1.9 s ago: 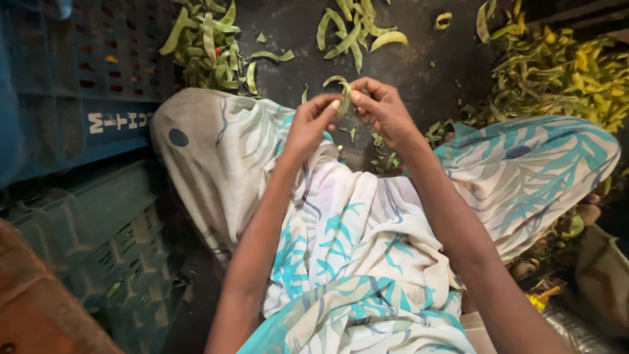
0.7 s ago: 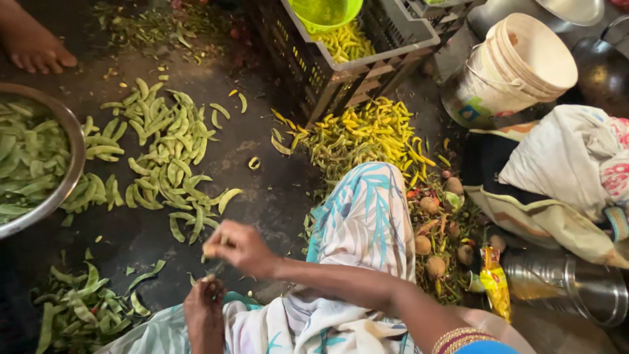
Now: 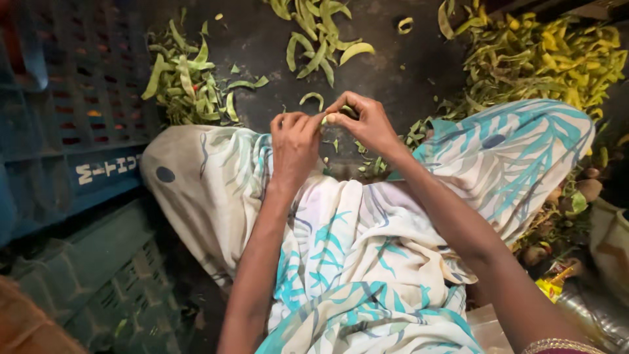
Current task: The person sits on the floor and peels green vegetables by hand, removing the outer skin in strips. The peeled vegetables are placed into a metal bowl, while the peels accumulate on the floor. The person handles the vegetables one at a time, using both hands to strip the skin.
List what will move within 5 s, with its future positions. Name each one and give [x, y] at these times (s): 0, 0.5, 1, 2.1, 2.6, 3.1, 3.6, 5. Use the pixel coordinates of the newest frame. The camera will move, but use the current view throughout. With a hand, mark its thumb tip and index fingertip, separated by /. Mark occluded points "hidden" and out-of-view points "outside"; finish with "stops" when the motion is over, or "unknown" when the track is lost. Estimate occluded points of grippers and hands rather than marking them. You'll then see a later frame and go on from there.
green bean pod: [326, 119] [324, 130] [266, 88] hidden hidden hidden hidden hidden
flat green bean pod: [313, 61] [313, 61] [313, 61] [313, 61] [313, 61] [315, 72] [320, 97] [309, 112]
left hand: [319, 128]/[322, 110] [317, 130]/[321, 137] [265, 106]/[278, 101] [241, 103]/[226, 88] [277, 99]/[283, 89] [257, 101]/[253, 86] [303, 111]/[310, 107] [290, 108]/[286, 88]
right hand: [331, 117]/[334, 112] [329, 133]/[328, 131] [321, 144]/[320, 138] [277, 36]/[269, 13] [321, 86]/[319, 79] [317, 80]/[306, 65] [320, 97]/[324, 82] [328, 100]/[327, 95]

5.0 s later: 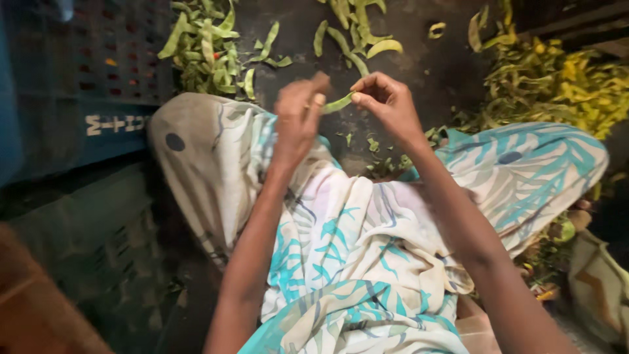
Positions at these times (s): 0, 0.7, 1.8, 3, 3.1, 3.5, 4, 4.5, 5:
flat green bean pod: [337, 103] [357, 83] [366, 78] [350, 90] [350, 97] [376, 85] [360, 94] [355, 99] [351, 107]
left hand: [322, 96]/[322, 74] [336, 99]/[347, 102] [340, 113]/[348, 122] [334, 95]/[333, 92] [337, 102]/[335, 99] [329, 102]/[332, 108] [354, 103]/[350, 85] [353, 107]/[350, 98] [351, 99]/[349, 90]
right hand: [360, 95]/[360, 89] [375, 81]/[369, 79] [379, 82]/[374, 81] [361, 102]/[365, 93] [358, 107]/[361, 93] [410, 74]/[409, 73] [365, 96]/[354, 85] [360, 100]/[356, 96] [358, 102]/[359, 97]

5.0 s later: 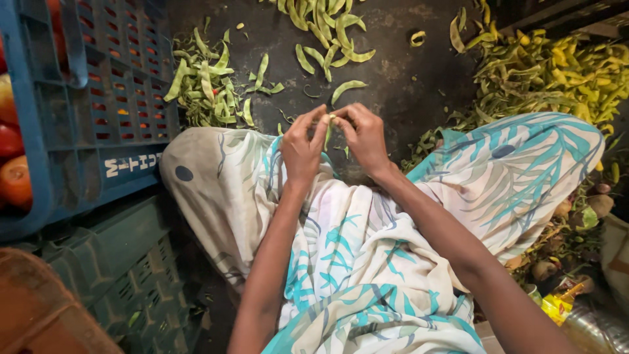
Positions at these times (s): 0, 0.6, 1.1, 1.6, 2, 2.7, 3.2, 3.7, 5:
flat green bean pod: [329, 126] [294, 111] [313, 110] [310, 118] [311, 118] [320, 115] [299, 106] hidden hidden
pile of bean peels: [203, 84] [203, 84] [203, 84] [203, 84] [203, 84] [203, 84] [203, 84] [191, 62] [190, 62]
left hand: [326, 120]/[324, 111] [258, 106]/[264, 98] [303, 113]/[312, 99] [314, 119]/[314, 101] [311, 119]/[314, 103] [324, 129]/[323, 118] [289, 118]/[289, 103] [232, 84]/[207, 61] [238, 82]/[228, 75]
right hand: [334, 121]/[335, 116] [331, 121]/[331, 115] [339, 111]/[341, 108] [322, 120]/[333, 111] [339, 118]/[336, 113] [333, 114]/[330, 116] [357, 88]/[351, 91] outside outside

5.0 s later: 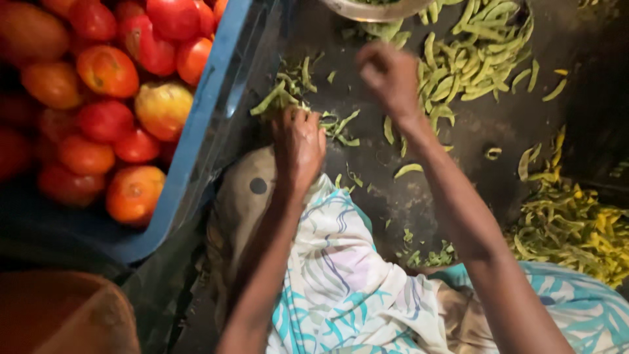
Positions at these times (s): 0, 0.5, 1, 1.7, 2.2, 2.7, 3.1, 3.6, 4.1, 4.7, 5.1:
pale green bean pod: [408, 169] [408, 169] [408, 169] [442, 197] [441, 220] [431, 213] [427, 209] [436, 227] [479, 211] [422, 224] [511, 217]
pile of bean peels: [293, 93] [288, 102] [292, 108] [298, 109] [288, 99] stops
left hand: [323, 129]/[317, 118] [324, 135]/[318, 119] [321, 136]/[316, 118] [327, 152]/[334, 135] [434, 237]/[439, 226] [429, 216]/[425, 210] [400, 200]/[396, 188] [433, 231]/[427, 224] [404, 203]/[415, 182] [417, 222]/[410, 230] [370, 187]/[378, 172]

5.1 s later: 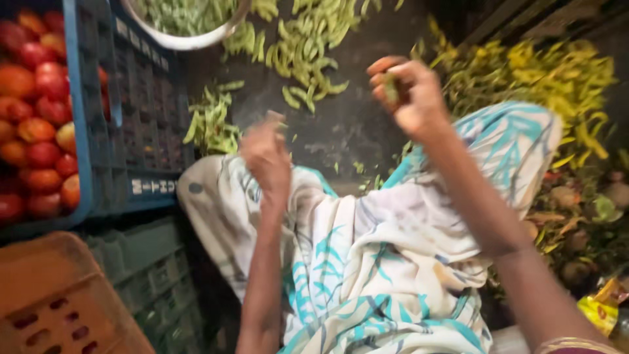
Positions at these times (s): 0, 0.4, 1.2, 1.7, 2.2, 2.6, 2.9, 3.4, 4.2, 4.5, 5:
pale green bean pod: [391, 88] [404, 110] hidden hidden hidden hidden hidden hidden hidden hidden hidden
short green bean pod: [290, 97] [288, 99] [345, 129] [355, 116] [339, 141] [341, 137] [302, 98] [344, 111] [343, 134] [351, 122] [367, 102]
left hand: [285, 140]/[280, 125] [303, 111]/[298, 85] [337, 120]/[339, 108] [341, 115]/[342, 122] [338, 128]/[346, 139] [341, 140]/[339, 143] [308, 104]/[318, 109] [342, 103]/[356, 97] [332, 136]/[330, 134] [335, 139]/[333, 137] [326, 104]/[337, 103]
right hand: [398, 73]/[383, 74] [407, 92]/[401, 90] [356, 132]/[357, 124] [364, 112]/[369, 112] [350, 132]/[343, 128] [358, 137]/[343, 129] [385, 70]/[377, 76] [366, 106]/[349, 113] [356, 127]/[357, 120] [348, 136]/[348, 135] [380, 83]/[371, 89]

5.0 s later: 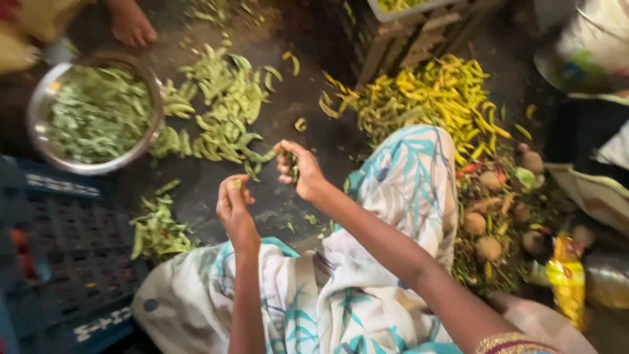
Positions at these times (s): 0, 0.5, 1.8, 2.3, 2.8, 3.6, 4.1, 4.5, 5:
short green bean pod: [287, 159] [294, 218] hidden hidden hidden hidden hidden hidden hidden
light green bean pod: hidden hidden [249, 196] [249, 208] [250, 202] [248, 202] [231, 192] [257, 211] [253, 206]
left hand: [239, 181]/[249, 177] [207, 222]/[212, 211] [229, 205]/[225, 195] [239, 208]/[243, 201] [240, 210]/[243, 207] [251, 215]/[249, 222] [201, 220]/[210, 218] [259, 217]/[260, 220] [249, 211]/[247, 207]
right hand: [286, 145]/[281, 153] [286, 198]/[282, 201] [262, 186]/[257, 188] [255, 199]/[248, 192] [254, 202]/[251, 197] [255, 217]/[247, 212] [233, 174]/[227, 166] [263, 202]/[253, 200] [259, 206]/[250, 200]

